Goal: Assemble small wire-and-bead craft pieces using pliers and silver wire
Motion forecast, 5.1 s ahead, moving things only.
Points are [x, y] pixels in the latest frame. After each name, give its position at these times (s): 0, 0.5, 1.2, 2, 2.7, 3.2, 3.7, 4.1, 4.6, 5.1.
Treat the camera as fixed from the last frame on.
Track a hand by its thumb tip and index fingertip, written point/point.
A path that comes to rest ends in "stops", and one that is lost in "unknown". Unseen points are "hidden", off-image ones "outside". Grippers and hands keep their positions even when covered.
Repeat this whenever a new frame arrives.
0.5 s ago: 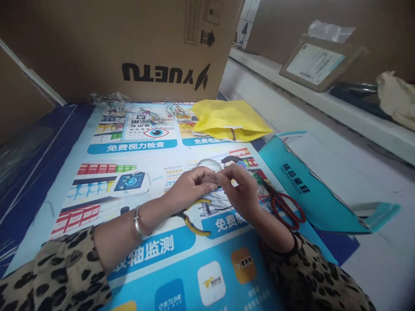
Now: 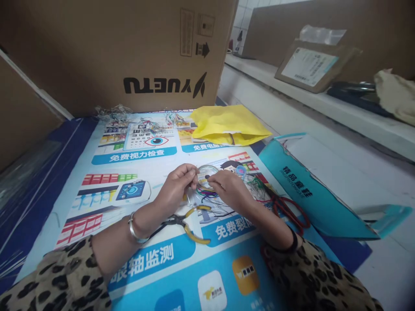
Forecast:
thin silver wire piece: [195, 175] [195, 172] [196, 172] [196, 173] [196, 173] [203, 171] [200, 174] [200, 174] [199, 174] [204, 175]
left hand: [197, 171]/[199, 174] [195, 170]/[197, 174] [194, 173]/[198, 175] [194, 173]/[197, 176] [195, 172]/[198, 176] [199, 176]/[203, 179] [198, 176]/[201, 180] [198, 175]/[201, 180] [198, 175]/[200, 179] [202, 182]/[206, 187]
right hand: [211, 182]/[208, 185] [202, 185]/[201, 189] [210, 180]/[210, 181] [202, 184]/[199, 186] [201, 187]/[200, 188] [207, 170]/[206, 172] [209, 178]/[208, 180] [211, 184]/[211, 187] [214, 184]/[210, 185] [208, 174]/[207, 173]

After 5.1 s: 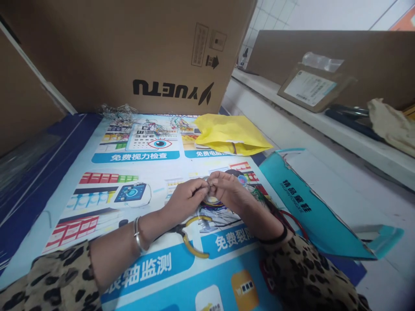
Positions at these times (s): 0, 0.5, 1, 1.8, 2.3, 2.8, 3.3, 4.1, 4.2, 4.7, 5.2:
left hand: [206, 190]/[209, 196] [207, 190]/[211, 196] [206, 189]/[211, 195] [206, 186]/[207, 193] [206, 187]/[205, 194] [205, 185]/[204, 184] [207, 189]/[208, 188] [200, 181]/[202, 182] [200, 181]/[202, 183] [201, 182]/[203, 184] [203, 184]/[204, 184]
right hand: [212, 182]/[211, 181] [213, 182]/[212, 180] [212, 182]/[211, 180] [212, 180]/[209, 180] [211, 180]/[208, 182] [210, 181]/[211, 183] [210, 182]/[212, 187] [204, 186]/[201, 187] [203, 185]/[202, 187] [209, 188]/[206, 190] [211, 182]/[210, 179]

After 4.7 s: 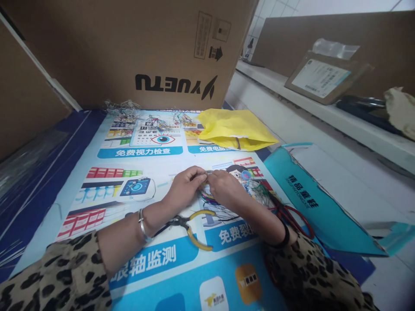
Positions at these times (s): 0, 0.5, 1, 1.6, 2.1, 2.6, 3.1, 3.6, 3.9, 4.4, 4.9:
left hand: [205, 177]/[207, 179] [206, 178]/[208, 179] [210, 183]/[213, 186] [210, 182]/[208, 188] [209, 182]/[209, 187] [209, 183]/[209, 187] [209, 183]/[208, 187] [211, 183]/[207, 184] [213, 185]/[207, 179] [214, 186]/[209, 182] [208, 181]/[207, 183]
right hand: [213, 183]/[210, 185] [215, 177]/[214, 174] [216, 177]/[214, 174] [214, 180]/[210, 175] [213, 181]/[210, 177] [213, 180]/[211, 177] [212, 180]/[212, 176] [212, 179]/[212, 179] [212, 181]/[213, 180] [214, 181]/[217, 181] [212, 177]/[213, 178]

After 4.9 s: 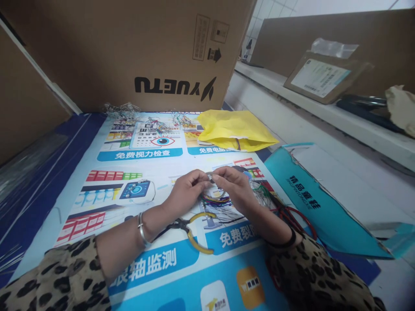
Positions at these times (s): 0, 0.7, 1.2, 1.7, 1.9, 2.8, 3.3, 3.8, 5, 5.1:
left hand: [208, 183]/[207, 185] [203, 176]/[204, 178] [207, 179]/[208, 182] [213, 185]/[215, 188] stops
right hand: [212, 179]/[213, 180] [209, 190]/[207, 189] [217, 177]/[217, 178] [217, 177]/[217, 179] [217, 178]/[216, 179] [221, 173]/[220, 178] [218, 174]/[219, 182] [216, 173]/[216, 181] [214, 176]/[212, 178] [214, 176]/[212, 179]

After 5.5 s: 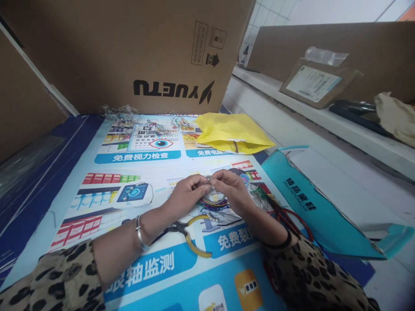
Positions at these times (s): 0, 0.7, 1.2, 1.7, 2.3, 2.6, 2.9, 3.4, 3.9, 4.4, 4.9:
thin silver wire piece: [209, 180] [206, 175] [204, 163] [145, 209] [116, 197] [117, 209] [95, 180] outside [51, 121] [53, 132] [81, 141]
left hand: [210, 187]/[209, 189] [201, 174]/[198, 178] [197, 152]/[194, 157] [129, 189]/[131, 197] [87, 181]/[97, 185] [78, 191]/[89, 194] [50, 191]/[63, 190] unknown
right hand: [212, 181]/[212, 184] [225, 169]/[214, 173] [226, 182]/[220, 170] [184, 222]/[177, 207] [150, 181]/[149, 177] [152, 186]/[148, 179] [148, 177]/[148, 168] [83, 118]/[90, 123] [92, 126]/[86, 122] [73, 132]/[70, 126] [115, 131]/[111, 132]

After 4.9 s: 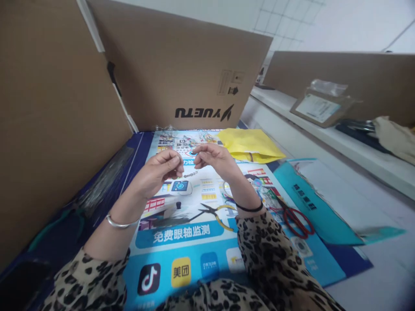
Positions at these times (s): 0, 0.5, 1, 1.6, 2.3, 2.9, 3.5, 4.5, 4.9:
yellow-handled pliers: [217, 213] [217, 213] [216, 214] [219, 231] [232, 217] [199, 155] [198, 163] stops
thin silver wire piece: [187, 156] [181, 157] [184, 160] [185, 162] [181, 159] [175, 151] [164, 151] [165, 155] [165, 155]
left hand: [181, 159]/[180, 163] [178, 157]/[178, 159] [183, 162]/[182, 164] [184, 162]/[183, 164] [181, 160]/[181, 161] [172, 155]/[178, 153] [164, 153]/[171, 160] [166, 157]/[173, 166] [164, 157]/[173, 164]
right hand: [200, 153]/[194, 152] [227, 211]/[219, 206] [229, 212]/[225, 213] [222, 245]/[220, 222] [237, 225]/[231, 214] [198, 161]/[194, 156] [189, 167]/[186, 157] [190, 170]/[192, 159] [189, 169]/[191, 159]

